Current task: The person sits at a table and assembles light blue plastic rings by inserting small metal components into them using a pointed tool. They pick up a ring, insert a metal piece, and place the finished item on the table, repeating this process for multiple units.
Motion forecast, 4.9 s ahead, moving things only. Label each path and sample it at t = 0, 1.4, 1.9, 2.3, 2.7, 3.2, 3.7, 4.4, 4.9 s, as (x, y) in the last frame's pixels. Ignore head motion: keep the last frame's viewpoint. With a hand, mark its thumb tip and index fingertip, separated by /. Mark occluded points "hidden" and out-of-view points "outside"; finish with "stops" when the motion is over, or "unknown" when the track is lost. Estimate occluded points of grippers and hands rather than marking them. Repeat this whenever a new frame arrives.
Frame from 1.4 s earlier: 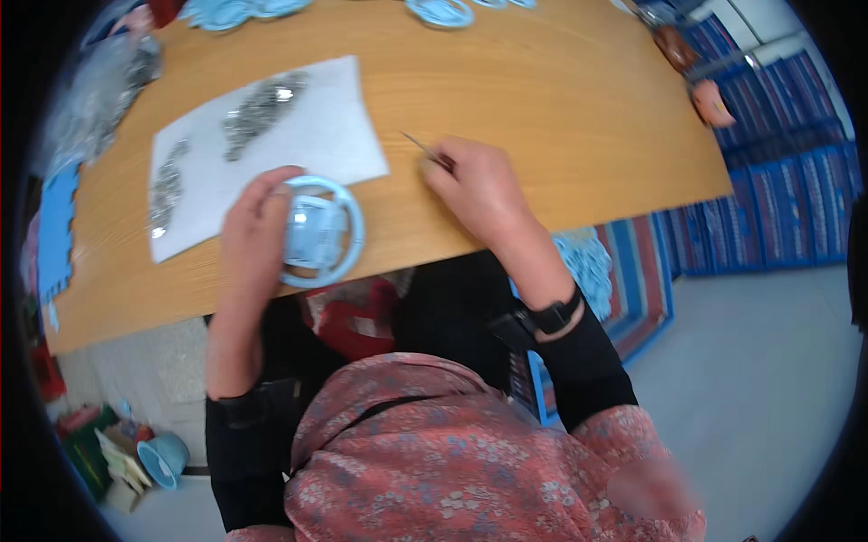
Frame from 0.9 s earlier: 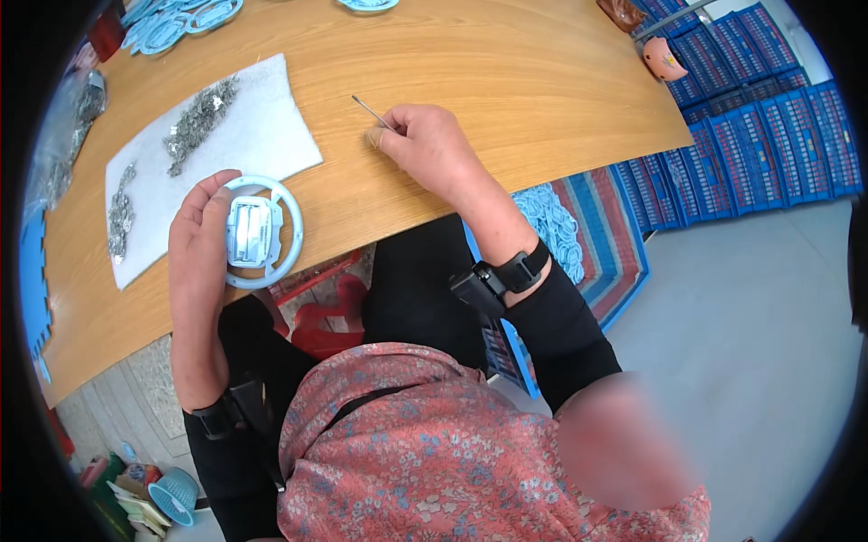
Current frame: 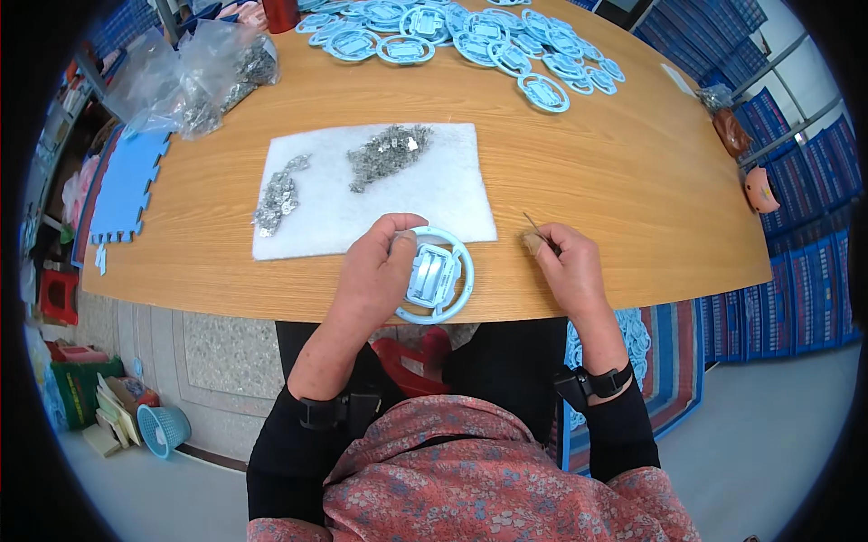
light blue plastic ring: (430, 275) (376, 287) (375, 287) (374, 291) (370, 281) (385, 274) (373, 244) (376, 277) (378, 280)
small pointed screwdriver: (542, 236) (426, 189) (382, 180) (386, 202) (382, 205) (394, 187) (447, 181) (444, 244) (409, 245)
small tangle of metal clips: hidden hidden (365, 197) (371, 230) (362, 225) (384, 197) (432, 203) (419, 213) (419, 213)
small metal contact clip: hidden hidden hidden hidden hidden hidden (437, 203) (417, 258) (394, 253)
left hand: (408, 237)/(419, 231) (354, 247)/(370, 237) (353, 248)/(369, 239) (352, 230)/(369, 237) (344, 223)/(360, 227) (364, 211)/(376, 217) (350, 201)/(370, 205) (352, 231)/(372, 223) (353, 234)/(373, 230)
right hand: (530, 241)/(536, 239) (413, 195)/(414, 185) (372, 196)/(367, 191) (379, 225)/(369, 204) (378, 222)/(377, 207) (387, 196)/(386, 200) (435, 206)/(433, 202) (437, 271)/(432, 248) (410, 269)/(412, 248)

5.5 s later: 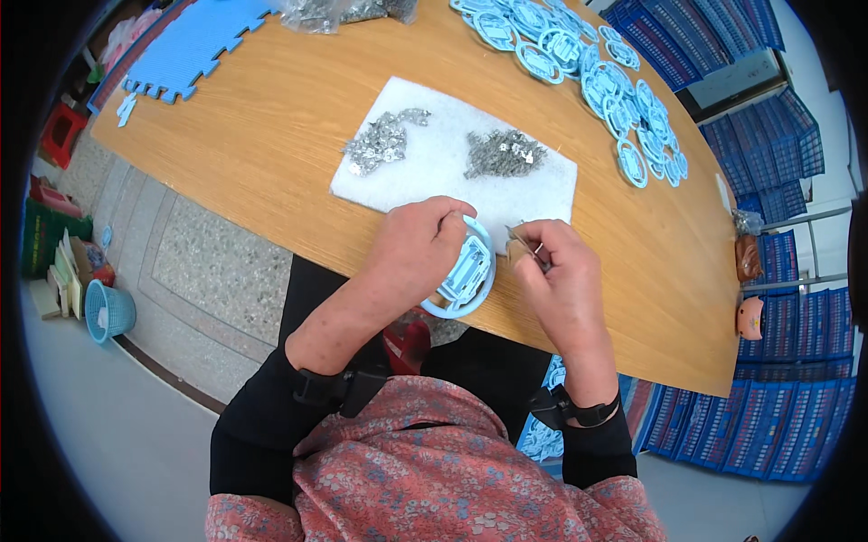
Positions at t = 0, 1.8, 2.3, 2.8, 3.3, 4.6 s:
light blue plastic ring: (456, 268) (425, 318) (405, 318) (407, 298) (429, 303) (445, 251)
small pointed screwdriver: (530, 251) (475, 186) (412, 161) (456, 195) (485, 216) (545, 241)
small metal contact plate: hidden hidden (402, 173) (417, 211) hidden (516, 257)
left hand: (455, 215)/(464, 215) (411, 299)/(426, 259) (394, 310)/(402, 261) (400, 209)/(426, 227) (432, 242)/(431, 242) (452, 248)/(444, 202)
right hand: (511, 255)/(516, 238) (465, 213)/(461, 197) (418, 173)/(421, 170) (443, 212)/(436, 197) (462, 242)/(481, 241) (525, 258)/(530, 258)

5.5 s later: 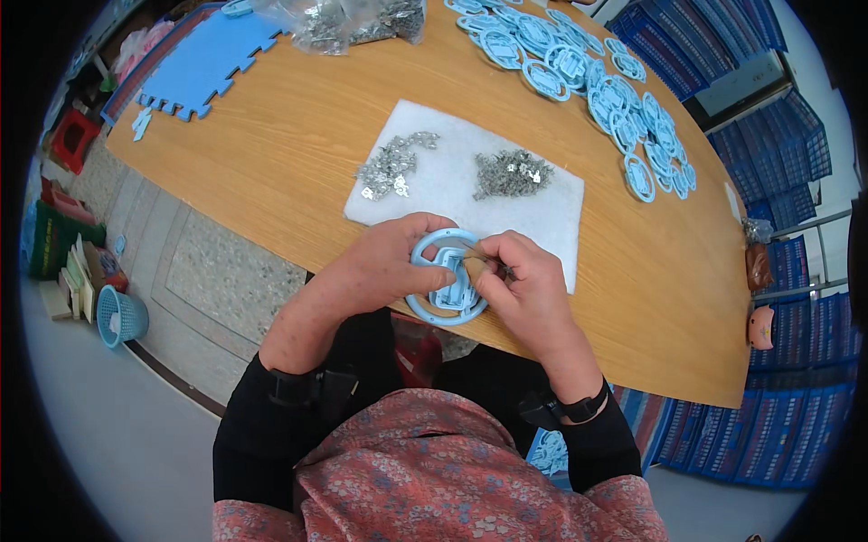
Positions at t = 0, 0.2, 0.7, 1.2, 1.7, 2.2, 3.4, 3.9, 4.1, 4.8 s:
light blue plastic ring: (449, 276) (448, 277) (453, 276) (453, 276) (453, 275) (452, 277) (456, 276) (487, 310) (449, 302) (450, 320)
small pointed screwdriver: (492, 262) (488, 260) (489, 260) hidden hidden hidden (525, 245) (534, 272) (526, 291) (535, 298)
left hand: (446, 281)/(452, 236) (445, 279)/(451, 234) (445, 277)/(450, 233) (449, 274)/(454, 234) (448, 273)/(457, 238) (444, 272)/(457, 237) (445, 270)/(458, 232) (458, 281)/(474, 252) (465, 292)/(495, 286) (478, 292)/(519, 281)
right hand: (481, 272)/(482, 255) (477, 268)/(478, 252) (491, 274)/(486, 250) (494, 282)/(481, 256) (494, 276)/(479, 257) (500, 279)/(479, 258) (508, 259)/(515, 243) (531, 282)/(516, 288) (504, 306)/(503, 296) (503, 312)/(489, 295)

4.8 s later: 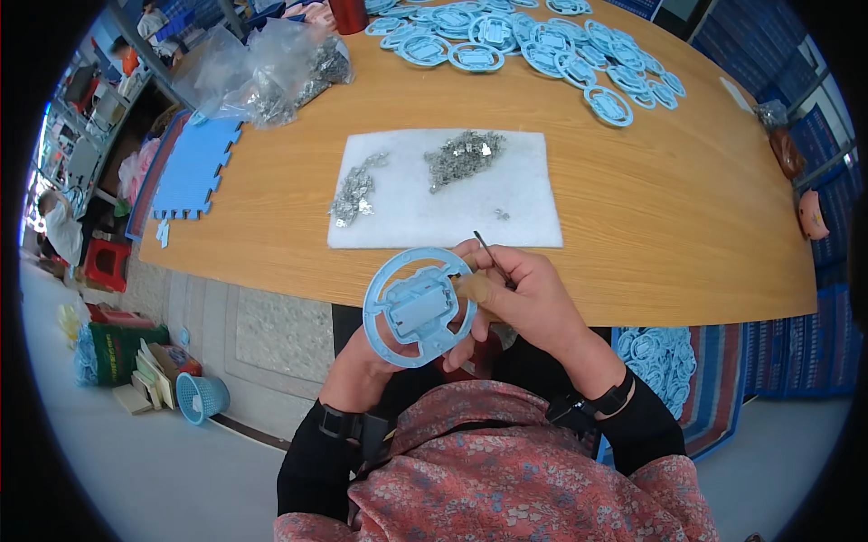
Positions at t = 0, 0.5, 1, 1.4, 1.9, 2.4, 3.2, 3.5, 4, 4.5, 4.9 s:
light blue plastic ring: (419, 306) (560, 333) hidden hidden hidden hidden hidden hidden hidden hidden hidden
small pointed screwdriver: (496, 263) (674, 365) (716, 391) hidden hidden hidden hidden hidden hidden hidden hidden
large clear bag of shiny metal parts: (251, 80) (251, 80) (251, 80) (251, 80) (251, 80) (284, 76) (280, 78) (287, 76) (286, 73) (282, 66) (249, 73)
left hand: (427, 274)/(483, 252) (526, 308)/(542, 282) (454, 269)/(472, 257) (333, 127)/(339, 134) (251, 30)/(256, 34) (298, 33)/(269, 45) (293, 9)/(285, 24) outside/(301, 17) outside/(308, 17) outside/(308, 7) outside
right hand: (463, 286)/(453, 274) (583, 317)/(582, 317) (722, 382)/(716, 380) (677, 280)/(672, 279) (649, 271)/(643, 277) (657, 278)/(652, 288) (657, 276)/(649, 278) (659, 275)/(651, 278) (660, 269)/(660, 287) (657, 267)/(659, 287) (652, 266)/(647, 271)

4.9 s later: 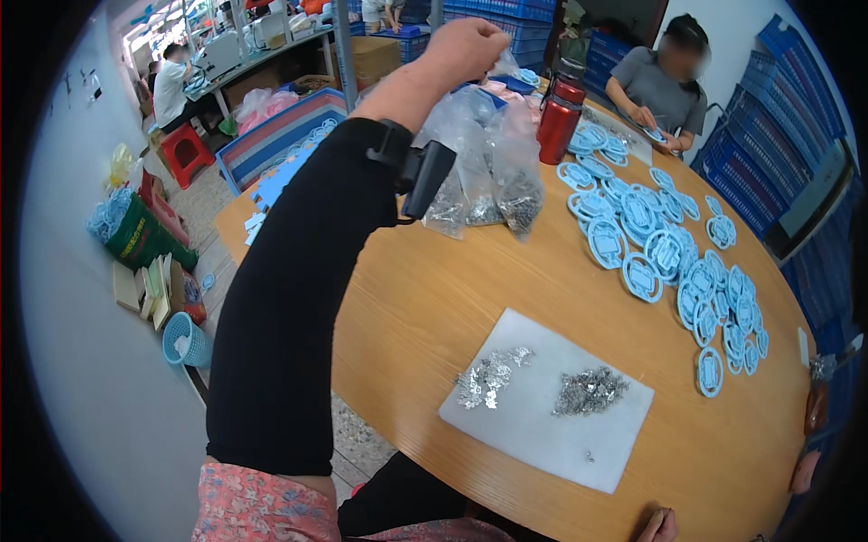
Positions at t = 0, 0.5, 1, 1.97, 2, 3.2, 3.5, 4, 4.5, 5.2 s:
large clear bag of shiny metal parts: (450, 169) (427, 173) (433, 173) (442, 182) (442, 182) (440, 179) (433, 168) stops
left hand: (502, 39)/(497, 54) (421, 124)/(398, 123) (403, 140)/(402, 143) (448, 171)/(436, 169) (447, 173)/(437, 171) (446, 207)/(446, 199) (436, 188)/(438, 185) (430, 169)/(434, 170) (426, 168)/(421, 166) (413, 135)/(417, 131)

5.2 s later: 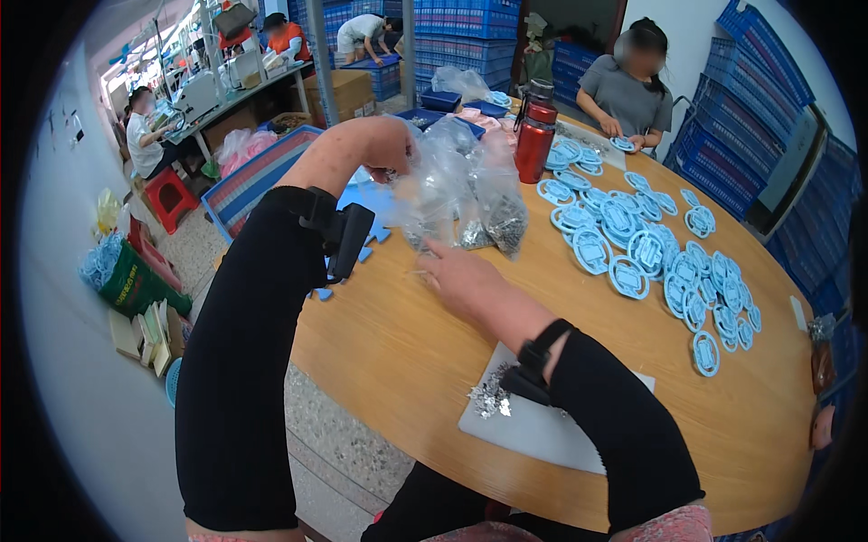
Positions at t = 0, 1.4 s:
large clear bag of shiny metal parts: (427, 201) (528, 242)
handful of small metal parts: (385, 173) (662, 443)
left hand: (408, 172)/(410, 168) (661, 441)/(668, 432)
right hand: (433, 277)/(426, 264) (679, 490)/(678, 484)

